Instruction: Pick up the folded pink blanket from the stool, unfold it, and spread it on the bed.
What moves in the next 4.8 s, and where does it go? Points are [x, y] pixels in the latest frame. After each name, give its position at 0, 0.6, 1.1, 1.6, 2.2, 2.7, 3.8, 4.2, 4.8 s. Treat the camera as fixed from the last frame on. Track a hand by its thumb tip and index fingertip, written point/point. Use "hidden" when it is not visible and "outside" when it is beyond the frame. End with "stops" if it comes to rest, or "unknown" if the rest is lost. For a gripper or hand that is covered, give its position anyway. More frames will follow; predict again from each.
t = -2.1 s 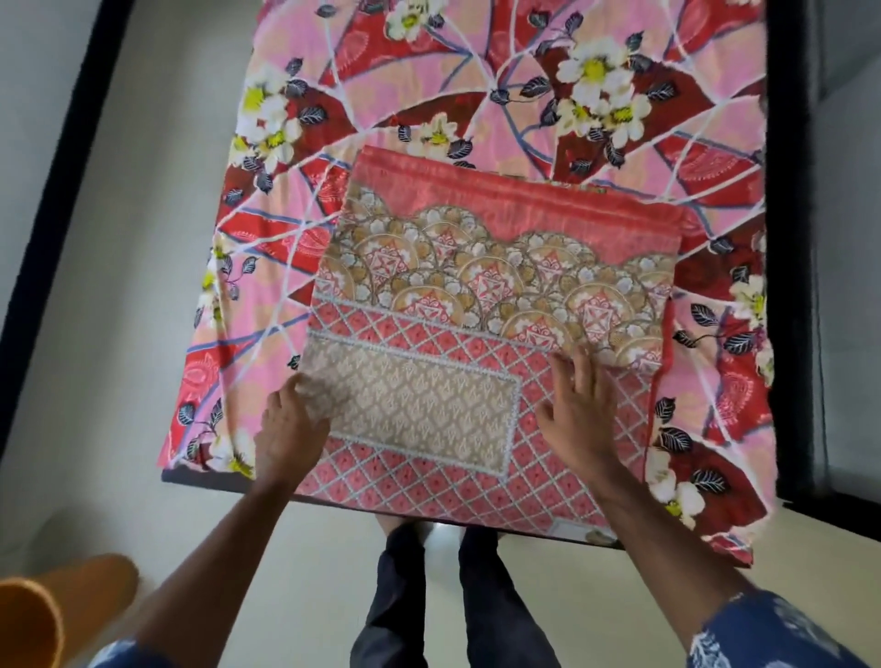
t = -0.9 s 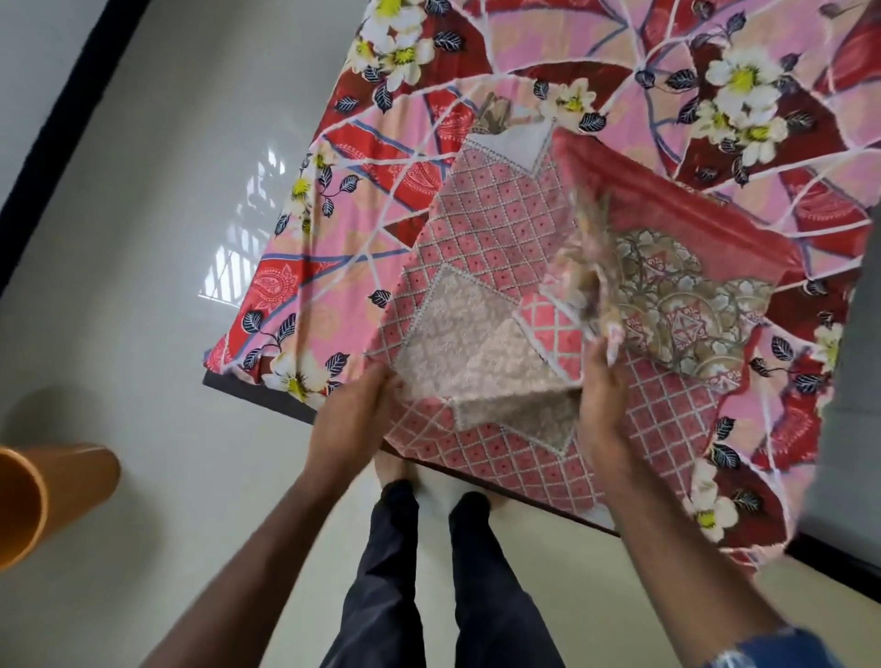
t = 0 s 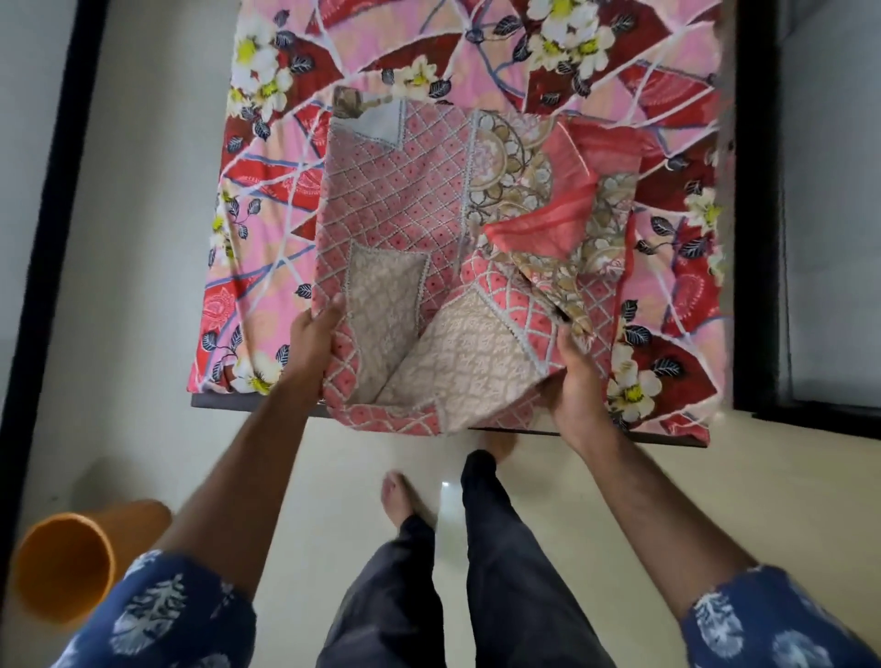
pink patterned blanket: [468, 269] [288, 639] outside [498, 374] [505, 322] [414, 324] [316, 313] [295, 318] [333, 335]
left hand: [344, 301]/[346, 322] outside outside [346, 256]/[338, 246] [343, 417]/[313, 363] [308, 436]/[277, 365] [161, 363]/[161, 365] [140, 375]/[134, 386] [178, 419]/[180, 419]
right hand: [555, 323]/[527, 321] outside outside [709, 314]/[719, 305] [396, 363]/[399, 352] [253, 352]/[271, 375] [226, 354]/[215, 352] [229, 362]/[217, 361] [245, 406]/[238, 403]

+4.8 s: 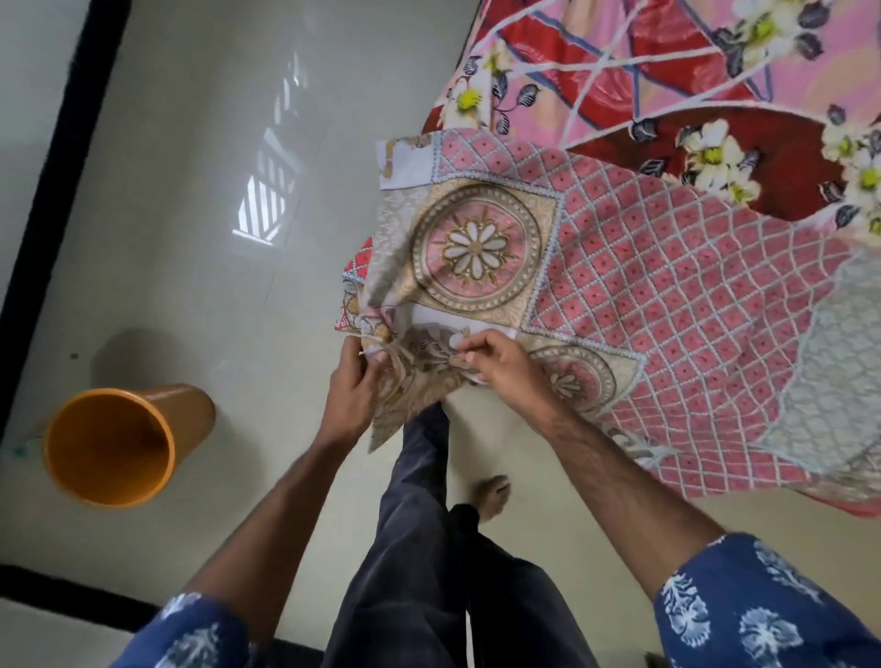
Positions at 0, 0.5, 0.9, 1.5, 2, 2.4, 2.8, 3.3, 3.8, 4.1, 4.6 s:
pink patterned blanket: [619, 310] [726, 384] [815, 449] outside [876, 415] outside outside outside outside outside outside
left hand: [383, 352]/[381, 351] [523, 384]/[519, 383] [675, 454]/[745, 486] outside outside outside outside outside outside outside unknown
right hand: [464, 357]/[458, 352] [551, 484]/[507, 513] [798, 553]/[808, 573] outside outside outside outside outside outside outside outside

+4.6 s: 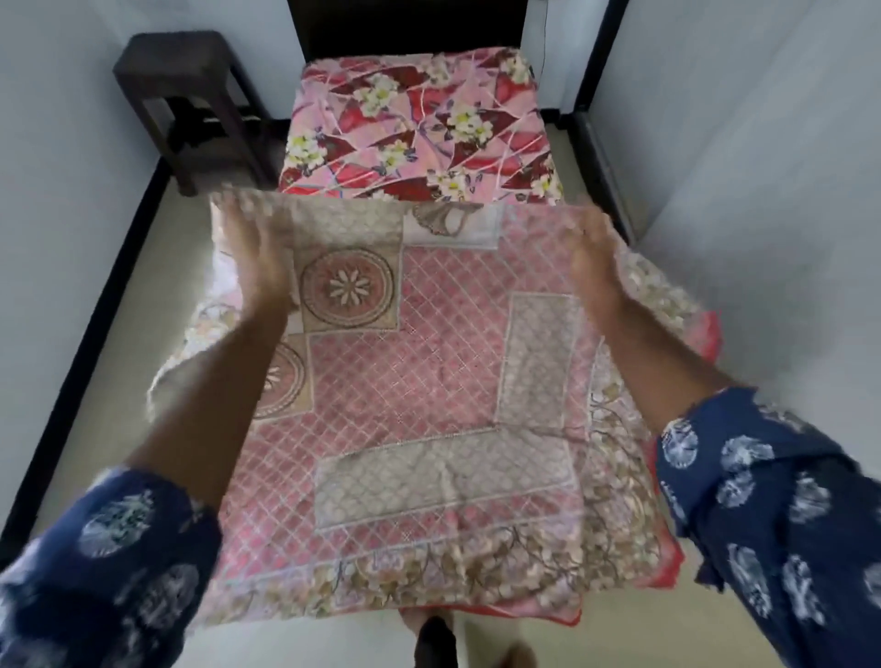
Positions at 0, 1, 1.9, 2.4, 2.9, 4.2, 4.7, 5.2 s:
pink patterned blanket: [434, 406] [479, 405] [507, 432] [515, 468] [547, 510] [464, 455] [464, 455] [414, 434]
left hand: [272, 215]/[239, 212] [604, 560]/[566, 540] [572, 566]/[570, 562] [573, 663]/[581, 658] outside outside outside [157, 635]/[167, 617]
right hand: [549, 240]/[570, 213] [668, 489]/[672, 483] [663, 485]/[652, 479] [735, 564]/[723, 551] [776, 617]/[769, 600] [620, 615]/[610, 603] [383, 645]/[377, 634] [258, 584]/[263, 570]

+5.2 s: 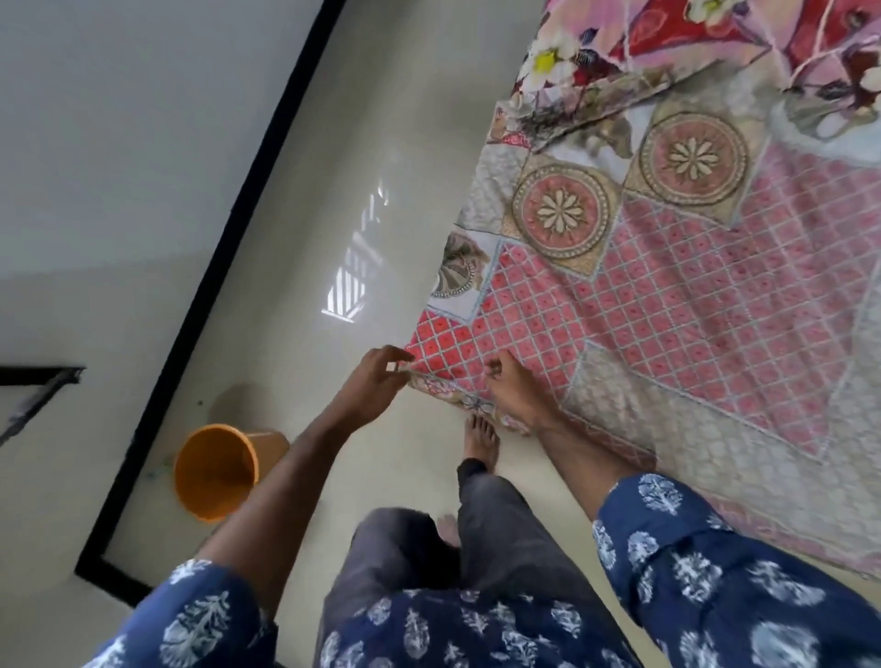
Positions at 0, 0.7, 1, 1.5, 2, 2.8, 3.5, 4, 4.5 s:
pink patterned blanket: [674, 296] [675, 305] [638, 304] [628, 270] [642, 290] [636, 355] [643, 321] [599, 315] [587, 310]
left hand: [402, 376]/[409, 365] [457, 235]/[467, 222] [428, 227]/[462, 227] [447, 229]/[476, 260] [447, 264]/[465, 276] [397, 346]/[397, 376] [409, 273]/[425, 301] [477, 210]/[516, 199] [491, 162]/[502, 146]
right hand: [485, 375]/[487, 364] [460, 322]/[466, 315] [438, 305]/[443, 299] [412, 279]/[417, 280] [438, 292]/[435, 284] [373, 444]/[377, 443] [402, 404]/[406, 389] [440, 280]/[438, 279] [448, 283]/[450, 277]

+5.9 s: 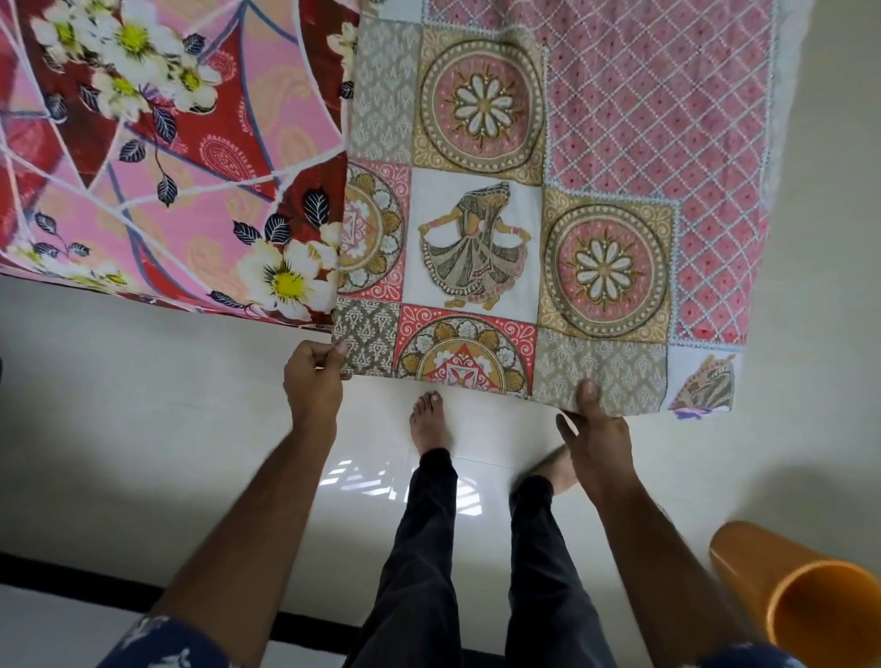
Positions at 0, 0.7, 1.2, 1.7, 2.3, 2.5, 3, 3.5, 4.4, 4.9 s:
pink patterned blanket: [557, 200] [524, 184] [520, 188] [523, 124] [523, 124] [523, 124] [523, 124] [523, 124] [529, 111] [554, 113]
left hand: [342, 343]/[337, 357] [326, 351]/[320, 354] [305, 354]/[298, 354] [395, 342]/[387, 317] [503, 300]/[504, 253] [600, 290]/[598, 233] [602, 273]/[585, 228] [717, 111]/[678, 94] outside outside
right hand: [589, 381]/[571, 383] [705, 389]/[690, 385] [690, 407]/[677, 406] [589, 395]/[583, 404] [639, 305]/[663, 270] [670, 324]/[665, 278] [872, 247]/[842, 219] [861, 9]/outside outside outside

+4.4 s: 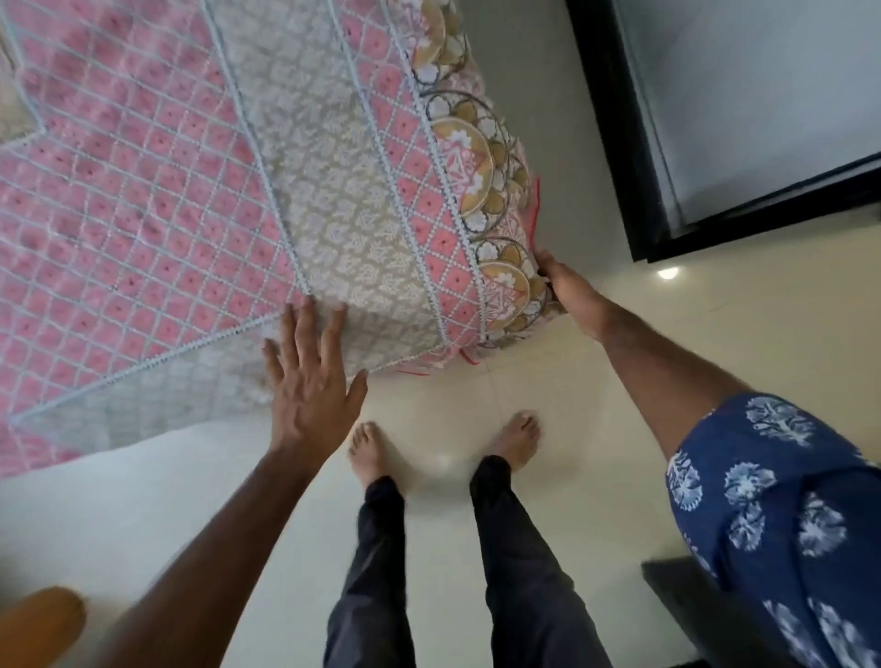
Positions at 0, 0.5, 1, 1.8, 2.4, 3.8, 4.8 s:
pink patterned blanket: [255, 207] [223, 223] [226, 253] [222, 276] [218, 254] [242, 218] [242, 179]
left hand: [361, 371]/[333, 308] [384, 401]/[357, 348] [381, 392]/[386, 409] [373, 357]/[387, 368] [385, 435]/[387, 435] [82, 440]/[88, 454] outside
right hand: [540, 240]/[517, 273] [542, 321]/[561, 315] [573, 350]/[604, 352] [580, 400]/[589, 397] [583, 365]/[571, 345] [216, 376]/[212, 358] [41, 385]/outside

